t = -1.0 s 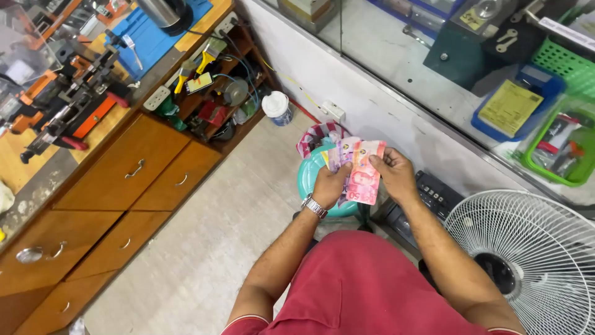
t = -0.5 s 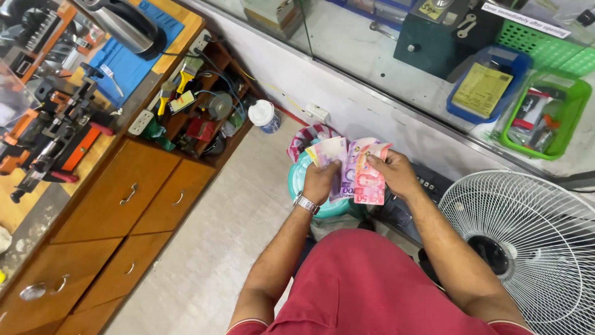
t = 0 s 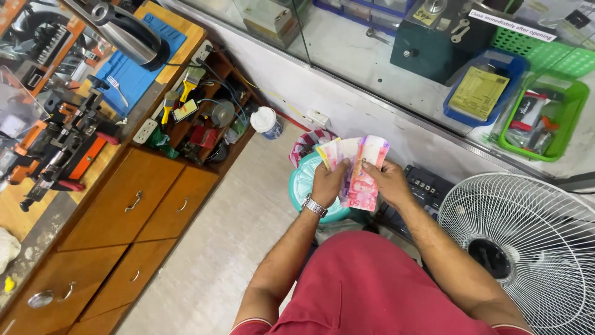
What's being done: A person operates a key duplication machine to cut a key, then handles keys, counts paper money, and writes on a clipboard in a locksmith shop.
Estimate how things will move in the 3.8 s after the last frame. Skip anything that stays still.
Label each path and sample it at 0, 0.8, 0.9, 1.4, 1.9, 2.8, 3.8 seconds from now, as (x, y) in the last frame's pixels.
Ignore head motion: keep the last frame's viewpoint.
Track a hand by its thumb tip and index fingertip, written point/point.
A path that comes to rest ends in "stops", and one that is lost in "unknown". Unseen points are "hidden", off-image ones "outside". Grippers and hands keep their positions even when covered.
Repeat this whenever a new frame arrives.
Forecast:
bunch of banknotes: (358, 170) (363, 171) (364, 171) (369, 168) (359, 182) (376, 175) (553, 110)
left hand: (350, 163)/(348, 160) (344, 161)/(347, 166) (350, 164)/(352, 165) (370, 172)/(360, 157) (366, 166)/(362, 163) (379, 151)/(374, 141) (327, 205)/(327, 198)
right hand: (360, 165)/(361, 169) (371, 164)/(370, 167) (371, 164)/(370, 168) (377, 163)/(377, 167) (365, 173)/(362, 173) (398, 193)/(398, 187) (474, 102)/(482, 91)

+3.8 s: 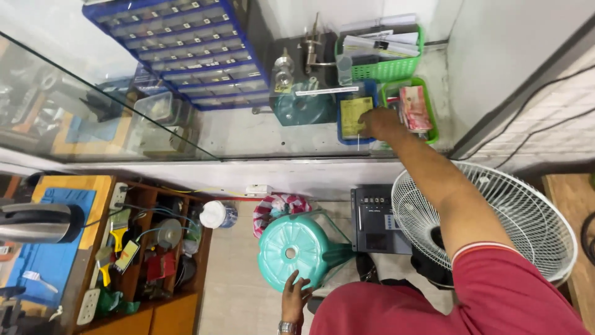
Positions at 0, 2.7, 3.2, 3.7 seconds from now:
yellow paper pad: (355, 116) (407, 107) stops
sliding glass cabinet door: (246, 84) (292, 62) (358, 48) (359, 65)
right hand: (360, 128)/(361, 117) (410, 72)/(406, 58) (500, 72)/(501, 48) (403, 206)/(393, 187)

